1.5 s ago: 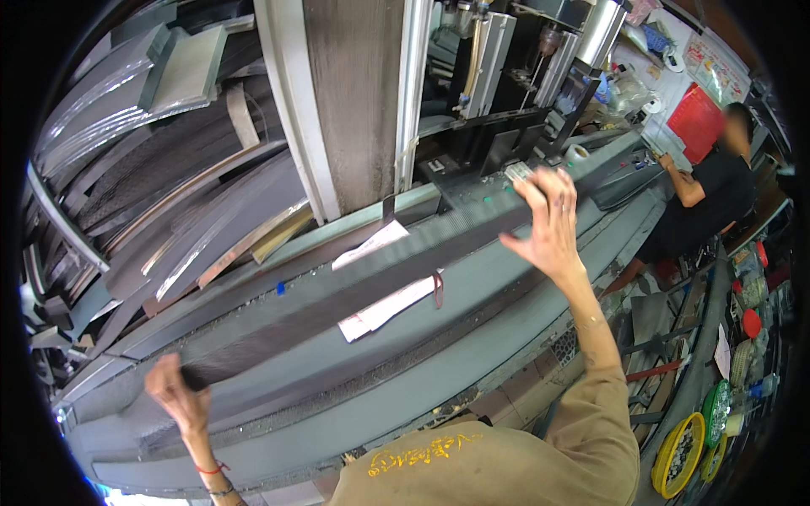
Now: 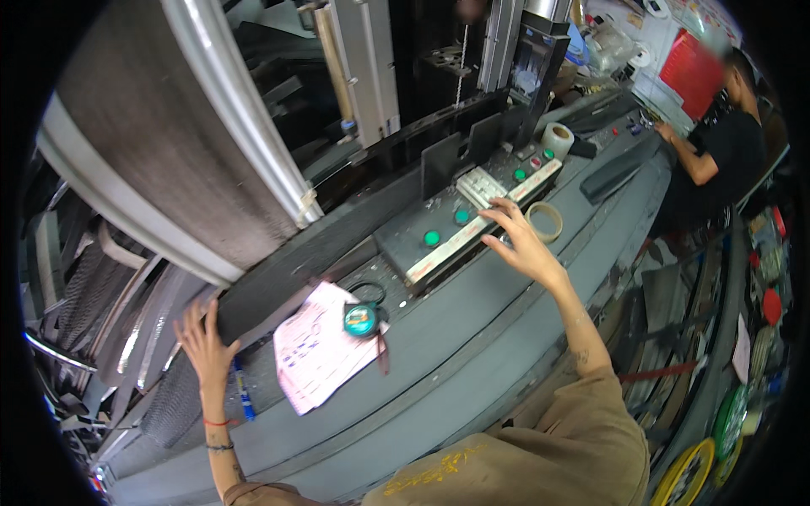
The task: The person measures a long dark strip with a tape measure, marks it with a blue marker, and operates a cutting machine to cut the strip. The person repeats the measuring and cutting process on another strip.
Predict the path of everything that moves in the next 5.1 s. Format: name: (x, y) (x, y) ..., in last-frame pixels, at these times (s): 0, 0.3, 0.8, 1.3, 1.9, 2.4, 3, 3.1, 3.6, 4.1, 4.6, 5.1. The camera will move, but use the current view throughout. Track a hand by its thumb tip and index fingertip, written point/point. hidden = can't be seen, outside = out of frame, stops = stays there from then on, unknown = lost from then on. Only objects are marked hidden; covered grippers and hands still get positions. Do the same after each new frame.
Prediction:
left hand: (230, 344)/(204, 303) (212, 356)/(180, 321) (216, 353)/(180, 325) (215, 359)/(180, 330) (266, 308)/(240, 265) (269, 306)/(247, 258) (263, 306)/(245, 258) (264, 307)/(245, 258) (266, 307)/(249, 256) (273, 297)/(248, 257) (234, 333)/(200, 301) (230, 329)/(199, 304)
right hand: (488, 239)/(484, 213) (562, 219)/(560, 202) (541, 208)/(537, 191) (523, 207)/(518, 196) (526, 222)/(520, 205) (502, 228)/(498, 219) (428, 280)/(417, 263) (428, 276)/(419, 259) (420, 253)/(429, 252) (449, 249)/(448, 227) (457, 228)/(460, 225) (534, 166)/(533, 164)

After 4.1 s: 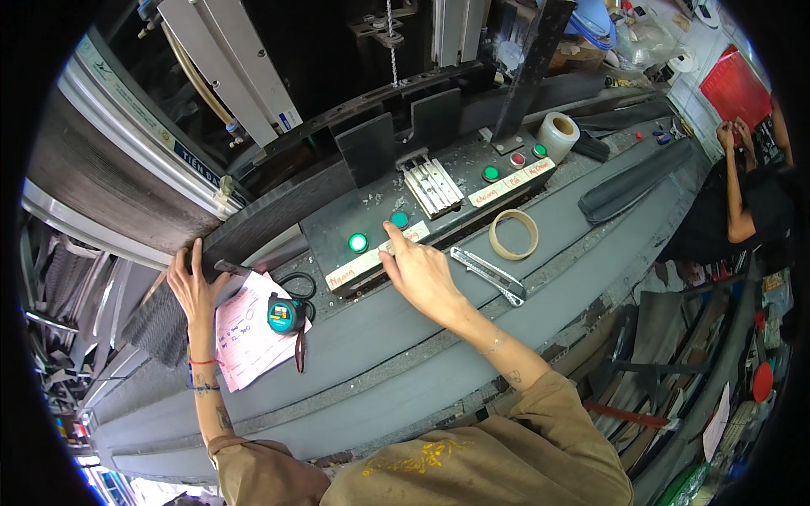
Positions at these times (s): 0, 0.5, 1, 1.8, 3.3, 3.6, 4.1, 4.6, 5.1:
left hand: (220, 275)/(192, 241) (188, 305)/(157, 276) (186, 300)/(156, 279) (187, 303)/(158, 279) (186, 306)/(158, 281) (186, 308)/(158, 283) (186, 306)/(159, 281) (189, 301)/(161, 278) (203, 284)/(180, 265)
right hand: (385, 253)/(389, 227) (399, 230)/(407, 225) (517, 163)/(519, 160) (516, 164)/(521, 166) (543, 123)/(535, 90) (554, 102)/(550, 81) (641, 111)/(644, 72) (403, 235)/(412, 216) (369, 265)/(367, 238)

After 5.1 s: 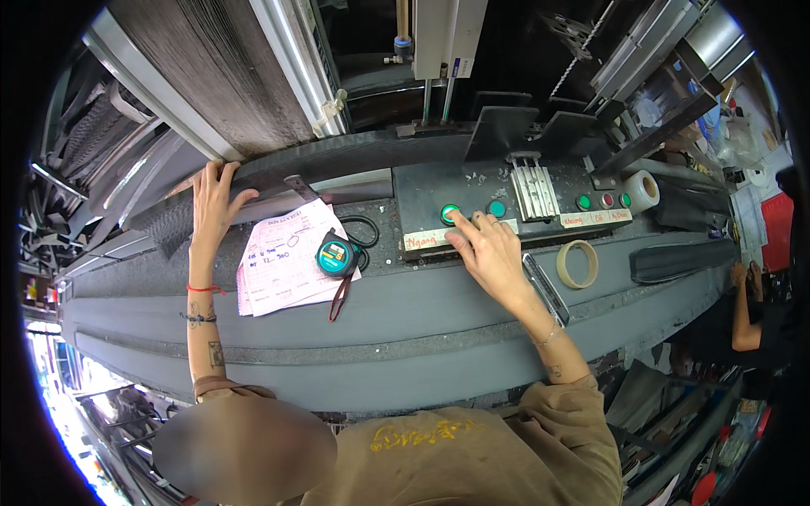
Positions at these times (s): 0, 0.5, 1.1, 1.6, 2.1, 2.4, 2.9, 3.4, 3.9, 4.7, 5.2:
long dark pleated mesh strip: (424, 149) (419, 153) (424, 184) (429, 186) (424, 193) (422, 193) (423, 184) (423, 189) (431, 167) (425, 150) (423, 146)
left hand: (253, 192)/(235, 163) (194, 204)/(181, 182) (223, 233)/(218, 185) (228, 231)/(225, 181) (218, 234)/(213, 184) (215, 232)/(214, 184) (224, 229)/(222, 178) (225, 230)/(222, 180) (246, 213)/(235, 167) (262, 191)/(247, 158) (263, 191)/(246, 151)
right hand: (447, 239)/(454, 212) (451, 256)/(455, 214) (448, 265)/(448, 221) (446, 271)/(445, 227) (444, 273)/(441, 231) (445, 273)/(442, 230) (450, 265)/(447, 226) (448, 241)/(454, 238) (474, 246)/(486, 217) (498, 204)/(502, 219) (511, 235)/(508, 221)

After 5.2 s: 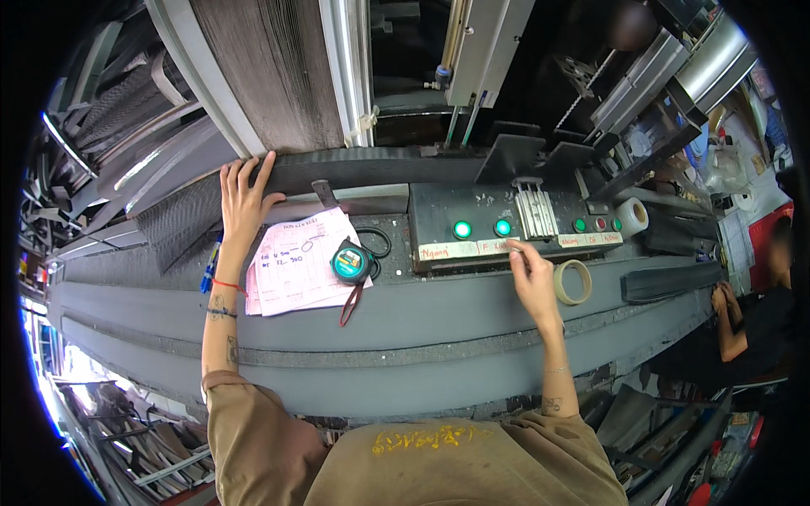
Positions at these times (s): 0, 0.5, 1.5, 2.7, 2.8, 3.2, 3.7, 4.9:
left hand: (280, 195)/(270, 153) (196, 194)/(190, 154) (203, 187)/(203, 185) (207, 187)/(207, 180) (206, 185)/(206, 179) (211, 183)/(205, 177) stops
right hand: (513, 252)/(511, 240) (604, 242)/(613, 227) (611, 217)/(614, 221) (576, 230)/(575, 232) stops

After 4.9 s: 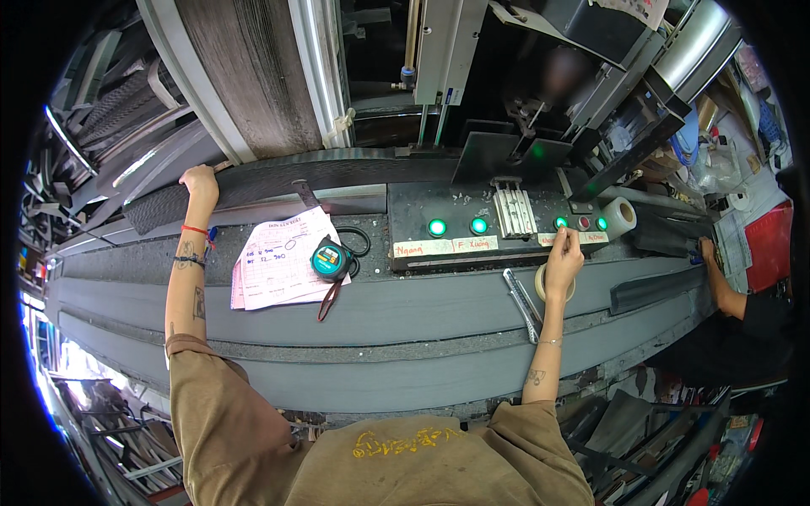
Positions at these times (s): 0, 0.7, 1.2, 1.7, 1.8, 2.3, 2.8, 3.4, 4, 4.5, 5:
long dark pleated mesh strip: (419, 170) (419, 170) (420, 170) (420, 169) (419, 169) (420, 169) (417, 163) (430, 160) (432, 158) (384, 161) (432, 157)
left hand: (205, 181)/(204, 177) (206, 180)/(204, 177) (206, 181)/(204, 177) (206, 180)/(204, 176) (206, 181)/(203, 176) (206, 181)/(204, 177) (206, 192)/(206, 175) (218, 179)/(217, 167) (223, 169)/(221, 167) (216, 202)/(202, 171) (236, 185)/(234, 160)
right hand: (563, 229)/(560, 234) (563, 229)/(560, 235) (563, 230)/(560, 235) (563, 229)/(560, 236) (564, 229)/(560, 235) (564, 229)/(560, 235) (566, 213)/(567, 219) (450, 248)/(458, 237) (468, 242)/(477, 240) (474, 234)/(490, 226) (555, 349)/(561, 344)

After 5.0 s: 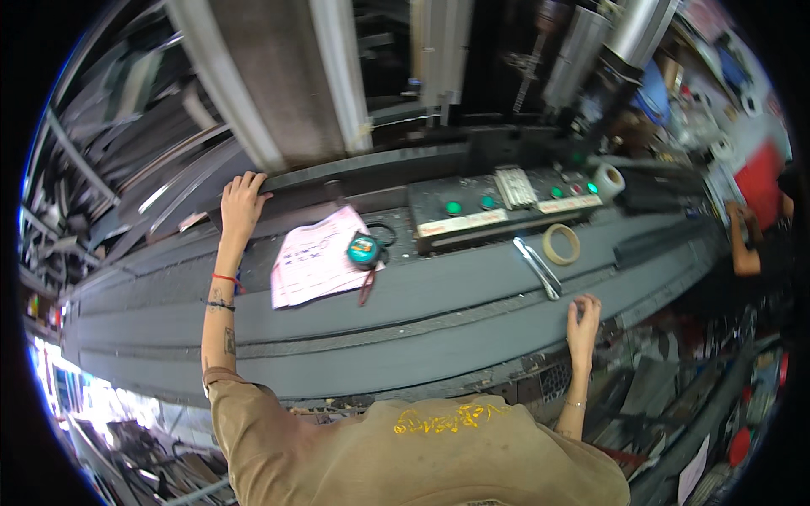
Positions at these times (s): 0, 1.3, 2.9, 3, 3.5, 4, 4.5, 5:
long dark pleated mesh strip: (437, 154) (545, 147) (575, 152) (577, 153) (582, 151) (579, 155) (588, 176) (589, 171)
left hand: (264, 199)/(260, 176) (387, 173)/(360, 168) (473, 172)/(465, 158) (472, 172)/(465, 159) (473, 172)/(467, 160) (465, 175)/(461, 163) (465, 250)/(460, 219) (458, 254)/(459, 220)
right hand: (573, 306)/(577, 301) (654, 157)/(667, 163) (645, 133)/(660, 149) (645, 133)/(660, 149) (648, 139)/(662, 156) (648, 144)/(661, 161) stops

